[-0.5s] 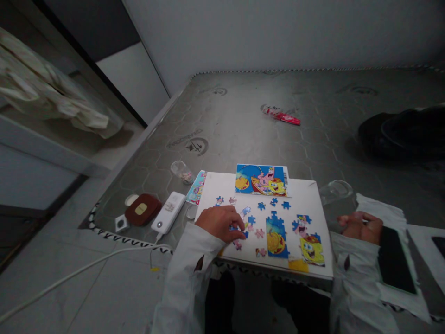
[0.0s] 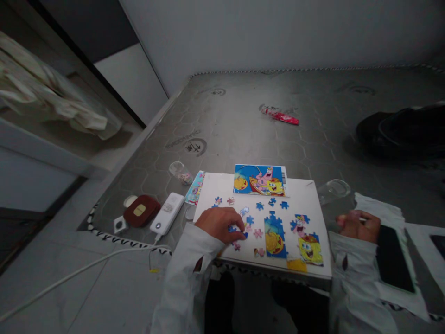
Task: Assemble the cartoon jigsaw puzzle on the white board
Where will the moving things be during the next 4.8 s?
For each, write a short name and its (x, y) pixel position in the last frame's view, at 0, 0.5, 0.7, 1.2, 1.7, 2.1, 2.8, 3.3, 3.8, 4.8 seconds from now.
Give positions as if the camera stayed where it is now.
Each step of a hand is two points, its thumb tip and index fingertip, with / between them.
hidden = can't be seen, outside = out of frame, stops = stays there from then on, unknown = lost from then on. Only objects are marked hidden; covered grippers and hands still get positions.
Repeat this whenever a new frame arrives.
blue jigsaw puzzle piece: (250, 220) (251, 220) (252, 224) (274, 216) (278, 219) (275, 215) (276, 218) (250, 216) (250, 220) (250, 220)
left hand: (243, 238)/(242, 231) (243, 235)/(247, 228) (249, 227)/(251, 226) (267, 214)/(273, 213) (272, 215)/(276, 209) (266, 212)/(272, 208) (272, 222)/(273, 214) (248, 221)/(245, 213) (247, 247)/(241, 235) (220, 214)/(214, 213)

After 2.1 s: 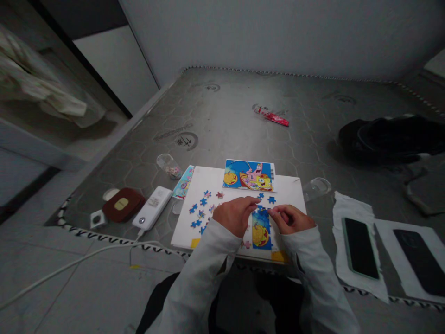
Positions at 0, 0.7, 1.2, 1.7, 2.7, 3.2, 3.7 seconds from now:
blue jigsaw puzzle piece: (262, 210) (263, 212) (238, 210) (238, 214) stops
left hand: (254, 206)/(260, 203) (259, 216)/(260, 208) (236, 215)/(234, 207) (233, 240)/(228, 229) (208, 207)/(202, 207) (203, 213)/(200, 212) (189, 226)/(184, 220)
right hand: (269, 208)/(272, 214) (268, 207)/(268, 213) (294, 202)/(294, 204) (309, 202)/(308, 203) (304, 201)/(304, 201) (317, 200)/(313, 198) (330, 208)/(324, 209)

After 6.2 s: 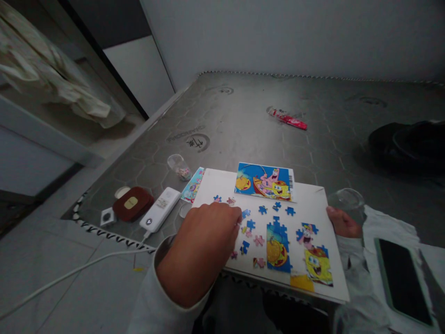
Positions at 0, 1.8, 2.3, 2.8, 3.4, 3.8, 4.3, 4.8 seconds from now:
left hand: (233, 223)/(236, 229) (208, 225)/(207, 226) (232, 229)/(235, 223) (243, 224)/(248, 224) (246, 228)/(246, 225) (247, 222)/(250, 221) (250, 220)/(253, 220) (251, 220)/(252, 224)

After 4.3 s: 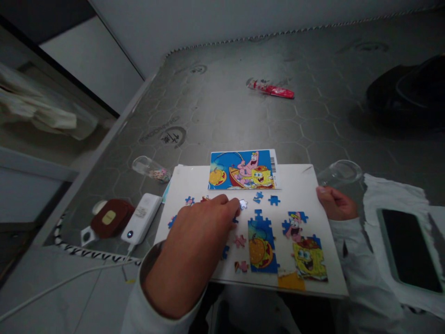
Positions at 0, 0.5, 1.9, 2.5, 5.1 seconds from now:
left hand: (227, 220)/(232, 219) (228, 220)/(232, 223) (213, 226)/(233, 223) (214, 228)/(235, 220) (182, 217)/(187, 218)

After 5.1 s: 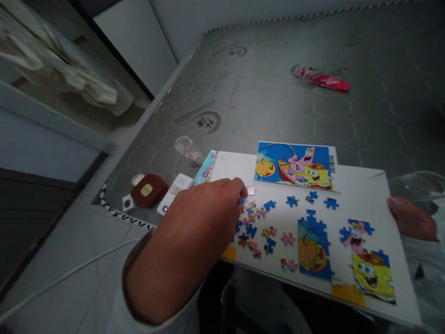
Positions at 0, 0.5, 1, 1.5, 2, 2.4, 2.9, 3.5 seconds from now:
left hand: (235, 202)/(237, 204) (239, 198)/(238, 203) (241, 202)/(237, 207) (243, 203)/(248, 203) (245, 207)/(246, 207) (247, 208)/(248, 207) (246, 208)/(251, 207) (267, 218)/(280, 216)

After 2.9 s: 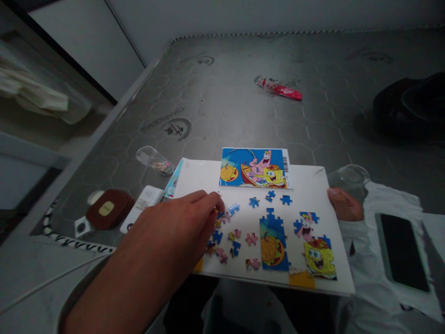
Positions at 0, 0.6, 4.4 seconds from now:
left hand: (207, 216)/(215, 214) (230, 222)/(244, 218) (227, 245)/(236, 247)

